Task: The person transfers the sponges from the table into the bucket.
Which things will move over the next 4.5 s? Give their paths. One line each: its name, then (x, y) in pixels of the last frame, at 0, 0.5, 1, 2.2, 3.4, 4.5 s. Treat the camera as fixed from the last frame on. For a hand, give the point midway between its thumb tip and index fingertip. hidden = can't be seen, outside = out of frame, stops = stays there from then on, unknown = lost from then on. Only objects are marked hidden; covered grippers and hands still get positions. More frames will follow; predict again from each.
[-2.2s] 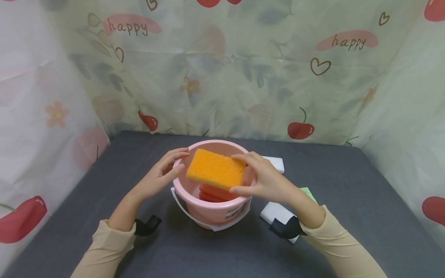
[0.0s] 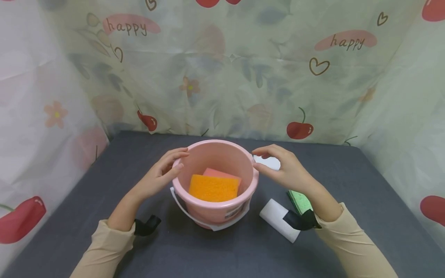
green sponge: (303, 204) (303, 204) (303, 204) (308, 206) (302, 189) (295, 174)
right hand: (253, 160) (270, 157) (282, 166) (293, 189) (290, 173) (288, 160)

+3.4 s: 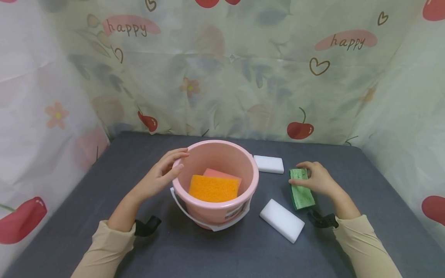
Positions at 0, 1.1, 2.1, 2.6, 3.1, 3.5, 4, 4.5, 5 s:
green sponge: (301, 189) (295, 175) (288, 168) (281, 163) (276, 158) (272, 153) (264, 150) (256, 149) (245, 150)
right hand: (291, 173) (288, 160) (284, 151) (278, 146) (271, 141) (266, 136) (260, 133) (250, 133) (239, 135)

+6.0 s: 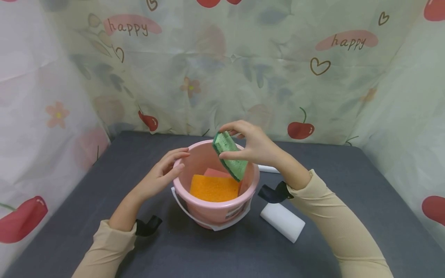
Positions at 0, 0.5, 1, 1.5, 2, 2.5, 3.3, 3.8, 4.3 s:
green sponge: (231, 156) (225, 163) (218, 171) stops
white sponge: (268, 169) (268, 169) (268, 169) (268, 169) (268, 169) (268, 169) (268, 163) (269, 163) (272, 160)
right hand: (220, 144) (218, 149) (230, 152) (251, 147) (265, 149) (272, 155) (274, 162) (275, 162) (278, 160)

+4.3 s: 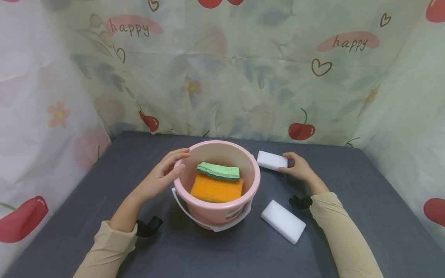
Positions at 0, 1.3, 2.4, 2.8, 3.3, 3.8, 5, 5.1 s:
white sponge: (273, 161) (273, 150) (274, 143) (272, 141) (271, 138) (265, 137) (246, 147) (245, 149)
right hand: (279, 161) (279, 152) (281, 146) (281, 145) (281, 143) (275, 142) (259, 152) (258, 154)

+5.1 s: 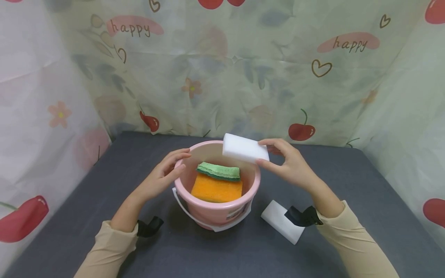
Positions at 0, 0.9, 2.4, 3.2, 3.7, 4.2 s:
white sponge: (245, 149) (233, 166) (221, 179) (219, 190) stops
right hand: (258, 154) (246, 169) (234, 180) (233, 181) (248, 172) (260, 172)

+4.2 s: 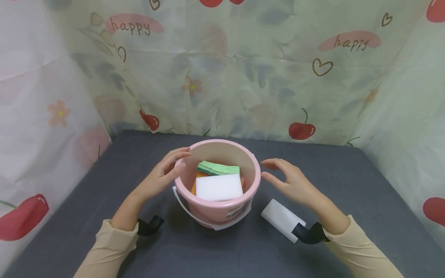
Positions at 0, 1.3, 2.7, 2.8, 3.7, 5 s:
white sponge: (284, 220) (284, 220) (283, 196) (283, 194) (281, 173) (265, 153)
right hand: (260, 169) (265, 206) (272, 184) (272, 182) (271, 163) (256, 147)

